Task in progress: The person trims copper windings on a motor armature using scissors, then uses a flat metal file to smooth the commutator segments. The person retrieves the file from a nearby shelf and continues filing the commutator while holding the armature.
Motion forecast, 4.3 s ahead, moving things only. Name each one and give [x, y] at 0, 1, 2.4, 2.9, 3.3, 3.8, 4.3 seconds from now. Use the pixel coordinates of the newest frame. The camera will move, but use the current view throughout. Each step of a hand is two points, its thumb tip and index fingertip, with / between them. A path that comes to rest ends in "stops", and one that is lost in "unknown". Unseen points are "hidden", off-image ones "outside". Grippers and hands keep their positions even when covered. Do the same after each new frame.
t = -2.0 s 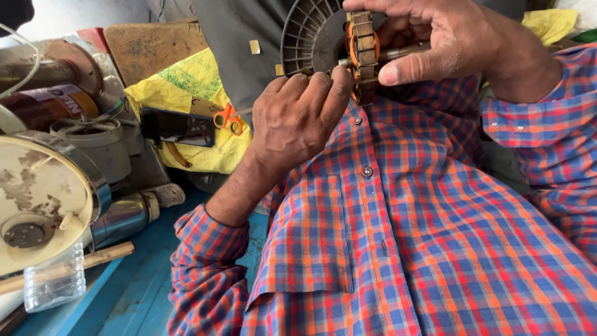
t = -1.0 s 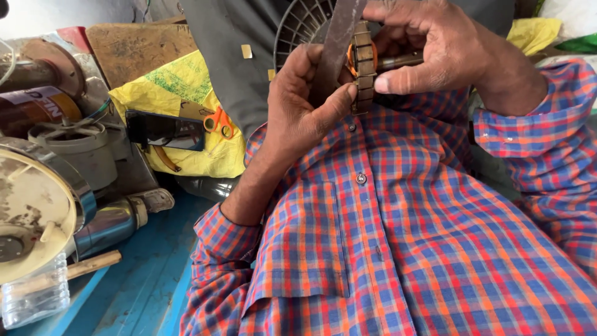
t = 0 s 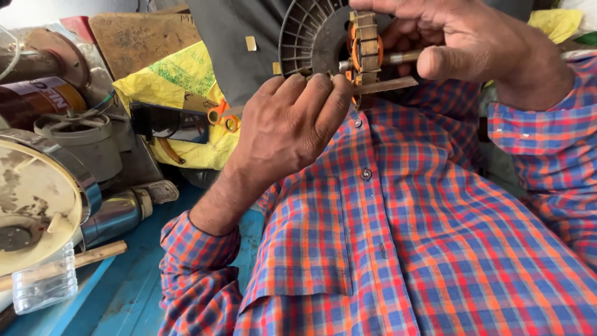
flat metal file: [319, 97] [271, 52] [314, 67] [302, 87] [297, 87] [251, 47] [333, 45]
left hand: [342, 97]/[343, 73] [274, 59]/[280, 51] [344, 79]/[351, 64] [335, 81]/[351, 62] [340, 82]/[346, 62] [301, 75]/[287, 51] [352, 83]/[341, 56]
right hand: [432, 68]/[361, 8] [383, 68]/[353, 4] [401, 85]/[365, 14] [402, 74]/[372, 12] [394, 76]/[368, 15] [390, 77]/[360, 12] [386, 80]/[366, 9]

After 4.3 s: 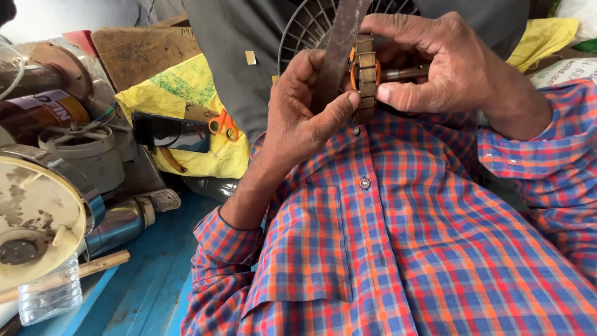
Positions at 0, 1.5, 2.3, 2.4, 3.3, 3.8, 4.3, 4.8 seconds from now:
motor armature with copper windings: [365, 77] [361, 64] [364, 63] [367, 64] [371, 65] [371, 64] [365, 64] [366, 61]
flat metal file: [336, 61] [326, 79] [335, 72] [331, 76] [307, 83] [306, 95] [310, 98] [320, 72]
left hand: [355, 97]/[343, 71] [335, 78]/[332, 65] [343, 77]/[339, 64] [345, 80]/[344, 63] [334, 85]/[339, 78] [341, 92]/[344, 74] [329, 96]/[333, 84] [353, 79]/[354, 78]
right hand: [388, 93]/[367, 25] [381, 85]/[355, 6] [383, 91]/[360, 8] [384, 91]/[362, 7] [402, 80]/[366, 12] [400, 81]/[366, 10] [401, 69]/[360, 13] [389, 82]/[358, 10]

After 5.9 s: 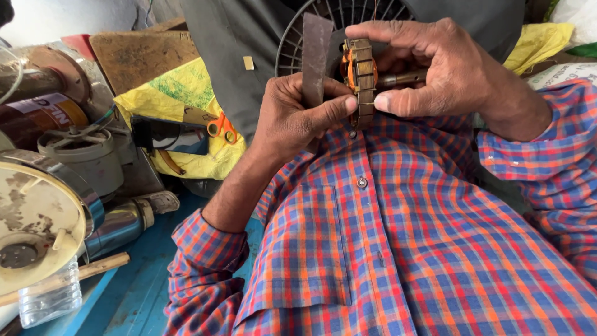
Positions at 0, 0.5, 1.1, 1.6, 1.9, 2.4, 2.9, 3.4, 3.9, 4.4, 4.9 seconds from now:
flat metal file: [313, 82] [330, 89] [302, 114] [293, 121] [304, 114] [319, 72] [320, 95] [300, 99] [298, 109] [311, 69] [328, 69]
left hand: [352, 101]/[349, 99] [348, 103]/[339, 97] [332, 113]/[324, 107] [329, 114]/[321, 119] [327, 114]/[318, 111] [323, 83]/[328, 75] [335, 98]/[325, 98] [332, 103]/[333, 99] [340, 105]/[334, 99] [325, 92]/[320, 75] [350, 93]/[341, 67]
right hand: [383, 102]/[355, 33] [380, 97]/[357, 29] [405, 102]/[360, 31] [386, 107]/[357, 32] [391, 93]/[355, 41] [383, 97]/[362, 38] [378, 91]/[355, 38] [391, 102]/[359, 37] [389, 103]/[359, 39] [383, 98]/[354, 35] [374, 97]/[356, 37]

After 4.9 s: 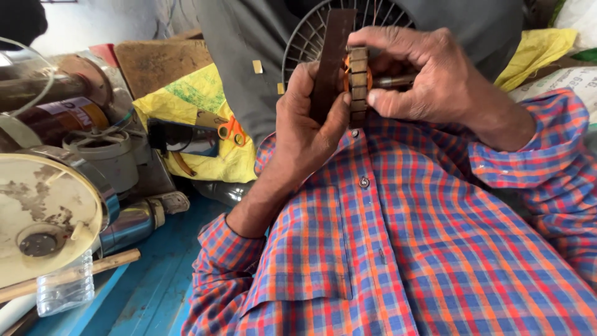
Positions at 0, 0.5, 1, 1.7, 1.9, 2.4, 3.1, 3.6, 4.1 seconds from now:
flat metal file: [328, 73] [322, 86] [313, 81] [312, 80] [331, 100] [324, 94] [306, 102] [308, 108] [336, 84]
left hand: [349, 96]/[341, 71] [352, 106]/[341, 86] [345, 102]/[330, 83] [313, 90]/[320, 68] [339, 102]/[343, 84] [338, 97]/[351, 88] [354, 107]/[353, 84] [351, 114]/[351, 92] [350, 93]/[339, 81]
right hand: [373, 99]/[354, 42] [376, 104]/[356, 31] [373, 103]/[350, 31] [376, 106]/[355, 29] [377, 109]/[356, 34] [383, 101]/[361, 34] [395, 99]/[366, 32] [393, 103]/[363, 36] [385, 97]/[365, 32]

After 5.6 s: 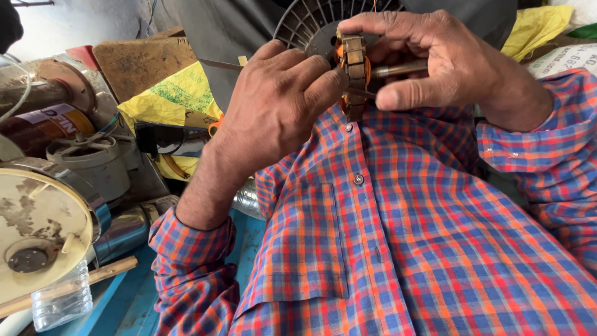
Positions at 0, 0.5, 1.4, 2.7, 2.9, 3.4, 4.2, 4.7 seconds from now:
flat metal file: [287, 78] [291, 98] [321, 76] [297, 100] [289, 103] [277, 104] [294, 112] [299, 119]
left hand: [329, 87]/[343, 74] [339, 99]/[342, 78] [337, 87]/[326, 73] [321, 103]/[330, 80] [330, 108]/[333, 81] [329, 104]/[332, 85] [333, 115]/[330, 95] [314, 123]/[319, 108]
right hand: [385, 99]/[350, 28] [381, 87]/[355, 27] [373, 89]/[346, 26] [384, 65]/[346, 34] [383, 92]/[344, 29] [373, 89]/[340, 26] [383, 111]/[339, 33] [367, 93]/[339, 22]

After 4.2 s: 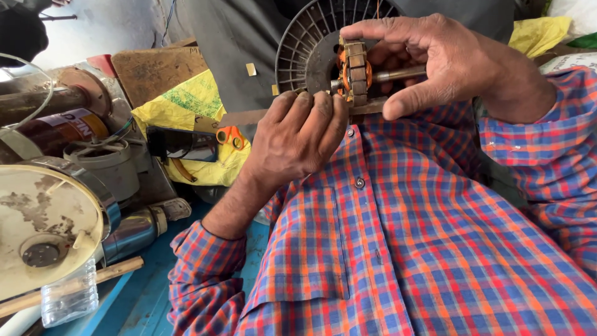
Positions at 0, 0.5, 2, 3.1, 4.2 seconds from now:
flat metal file: [303, 112] [308, 118] [308, 93] [308, 115] [321, 81]
left hand: [341, 116]/[338, 96] [322, 122]/[328, 107] [335, 95]/[343, 81] [341, 113]/[341, 98] [327, 99]/[326, 78]
right hand: [390, 113]/[349, 36] [375, 95]/[349, 26] [381, 90]/[359, 44] [384, 91]/[356, 47] [372, 98]/[350, 33]

